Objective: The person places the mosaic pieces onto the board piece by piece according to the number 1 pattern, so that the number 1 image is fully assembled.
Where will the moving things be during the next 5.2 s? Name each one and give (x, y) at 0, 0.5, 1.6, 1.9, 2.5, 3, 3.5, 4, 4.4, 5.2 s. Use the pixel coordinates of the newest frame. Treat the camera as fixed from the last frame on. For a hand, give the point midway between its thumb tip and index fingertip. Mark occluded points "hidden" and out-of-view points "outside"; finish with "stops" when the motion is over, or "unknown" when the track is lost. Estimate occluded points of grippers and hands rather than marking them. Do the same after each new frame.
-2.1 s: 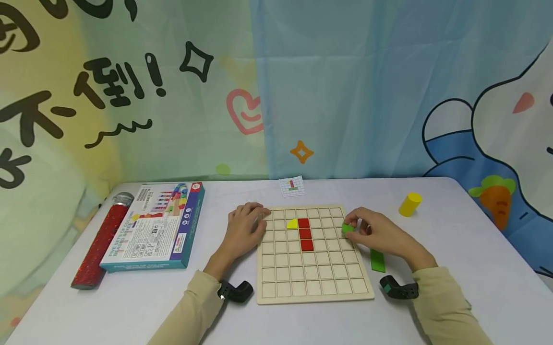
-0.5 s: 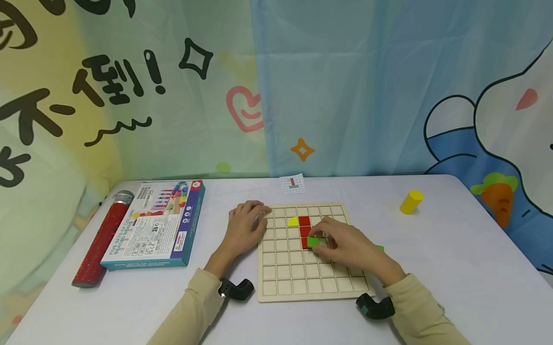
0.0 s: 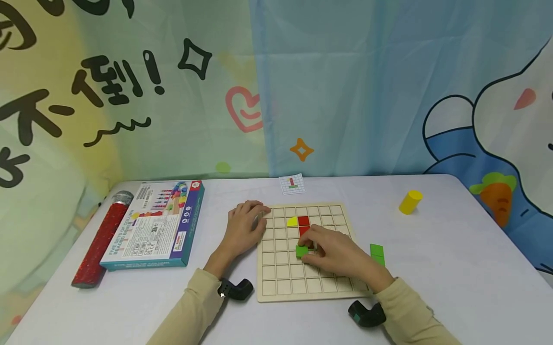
green square mosaic tile: (377, 250) (377, 250) (377, 250) (377, 250) (377, 250) (377, 250) (377, 250) (377, 250) (376, 246) (373, 238)
right hand: (307, 250) (300, 255) (300, 253) (300, 253) (300, 253) (300, 253) (329, 242) (362, 237) (371, 235) (378, 239)

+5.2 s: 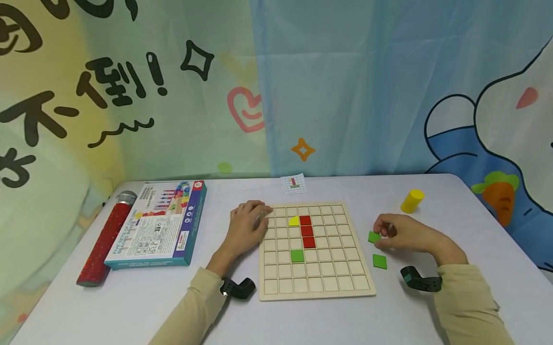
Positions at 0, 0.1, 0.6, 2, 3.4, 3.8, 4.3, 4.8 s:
green square mosaic tile: (374, 238) (373, 236) (367, 234) (346, 231) (321, 248) (315, 253) (311, 255) (311, 255)
right hand: (380, 238) (379, 237) (372, 234) (349, 232) (325, 247) (320, 251) stops

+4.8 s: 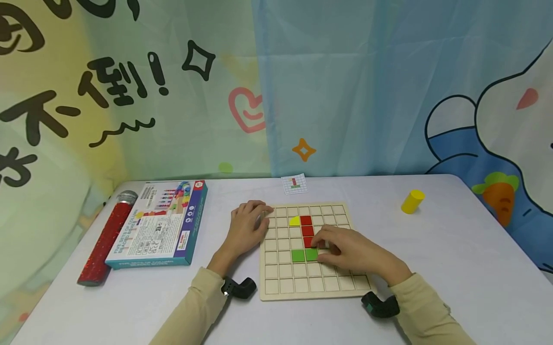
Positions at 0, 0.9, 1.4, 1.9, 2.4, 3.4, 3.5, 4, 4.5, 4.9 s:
green square mosaic tile: hidden (381, 262) (378, 248) (377, 247) (377, 245) (367, 235) (365, 233) (359, 231) (347, 234) (336, 240)
right hand: (321, 251) (385, 247) (383, 240) (377, 247) (376, 244) (370, 234) (367, 233) (361, 231) (349, 235) (339, 239)

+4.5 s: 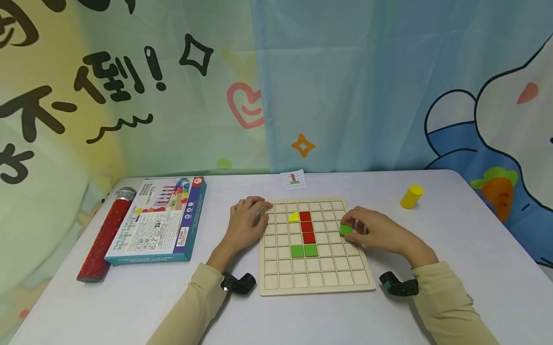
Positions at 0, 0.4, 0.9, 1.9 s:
green square mosaic tile: (347, 230) (335, 236) (328, 242) hidden
right hand: (348, 230) (338, 235) (330, 243) unknown

